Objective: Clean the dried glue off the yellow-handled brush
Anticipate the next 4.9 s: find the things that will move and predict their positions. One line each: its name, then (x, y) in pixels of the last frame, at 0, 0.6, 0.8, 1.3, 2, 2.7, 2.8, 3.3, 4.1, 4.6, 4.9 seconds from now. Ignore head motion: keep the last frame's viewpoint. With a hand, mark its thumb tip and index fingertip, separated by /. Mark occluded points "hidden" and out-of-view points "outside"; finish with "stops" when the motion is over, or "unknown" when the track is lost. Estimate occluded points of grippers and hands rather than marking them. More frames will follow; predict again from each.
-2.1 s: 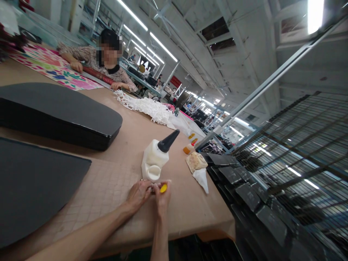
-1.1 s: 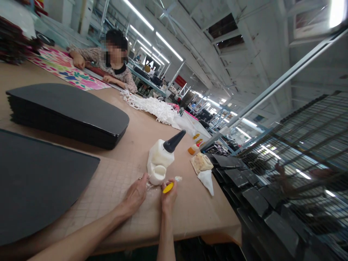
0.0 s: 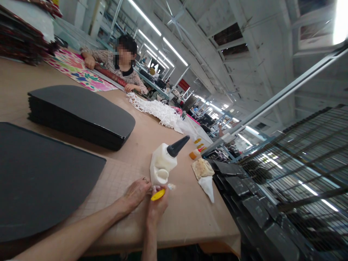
yellow-handled brush: (161, 193) (150, 188) (149, 186) (150, 187) (164, 198) (156, 203) (156, 205) (158, 202) (158, 191) (160, 189) (161, 184)
whitish clump of dried glue: hidden hidden hidden hidden (152, 192) (148, 185) (150, 185) (155, 181) (148, 184) (151, 181) (152, 184)
left hand: (148, 188)/(150, 192) (148, 185)/(150, 189) (149, 185)/(152, 187) (148, 189)/(151, 191) (144, 195)/(149, 194) (153, 186)/(153, 183) (155, 187)/(154, 183) (157, 181)/(155, 180) (148, 186)/(152, 185) (153, 182)/(157, 182) (153, 183)/(156, 186)
right hand: (157, 189)/(160, 186) (154, 182)/(149, 183) (155, 181)/(149, 182) (154, 179)/(150, 181) (162, 197)/(164, 185) (157, 201)/(156, 188) (157, 202)/(154, 190) (154, 197)/(155, 189) (159, 187)/(158, 178) (159, 185)/(156, 180) (162, 180)/(159, 175)

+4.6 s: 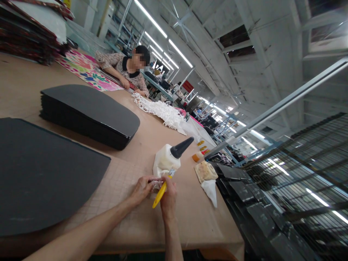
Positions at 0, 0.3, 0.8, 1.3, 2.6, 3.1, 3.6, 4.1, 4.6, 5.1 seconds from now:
yellow-handled brush: (163, 189) (164, 184) (162, 171) (153, 174) (176, 179) (176, 176) (174, 177) (186, 183) (182, 185) (180, 180)
whitish clump of dried glue: (154, 181) (155, 184) hidden hidden (155, 187) stops
left hand: (156, 181)/(160, 182) (156, 183)/(158, 186) (153, 188)/(158, 186) (157, 186)/(159, 185) (154, 188)/(158, 181) stops
right hand: (162, 185)/(159, 180) (165, 181)/(162, 175) (162, 173)/(157, 164) (156, 172)/(151, 164) (173, 178)/(174, 170) (175, 176)/(175, 166) (174, 176)/(173, 168) (179, 179)/(184, 176) (176, 182)/(181, 179) (173, 179)/(178, 173)

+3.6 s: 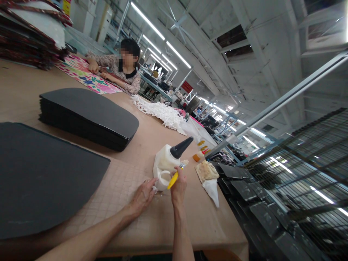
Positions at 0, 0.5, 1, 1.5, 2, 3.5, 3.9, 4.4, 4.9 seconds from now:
yellow-handled brush: (175, 178) (186, 183) (183, 186) (181, 181) (182, 188) (173, 191) (170, 199) (165, 201) (161, 205)
whitish clump of dried glue: (155, 188) (155, 189) (155, 188) (155, 189) (155, 188) (155, 188) (156, 189) (157, 196) (154, 195)
left hand: (153, 191)/(158, 180) (155, 189)/(160, 180) (154, 190)/(158, 181) (155, 190)/(159, 183) (154, 190)/(159, 182) (154, 190)/(159, 184) (155, 191)/(160, 185) (159, 199)/(163, 199) (155, 194)/(159, 196)
right hand: (175, 176)/(173, 169) (180, 179)/(184, 176) (176, 183)/(181, 179) (173, 180)/(178, 173) (175, 187)/(180, 181) (169, 196)/(174, 183) (165, 201)/(170, 188) (160, 199)/(169, 191) (157, 201)/(167, 192)

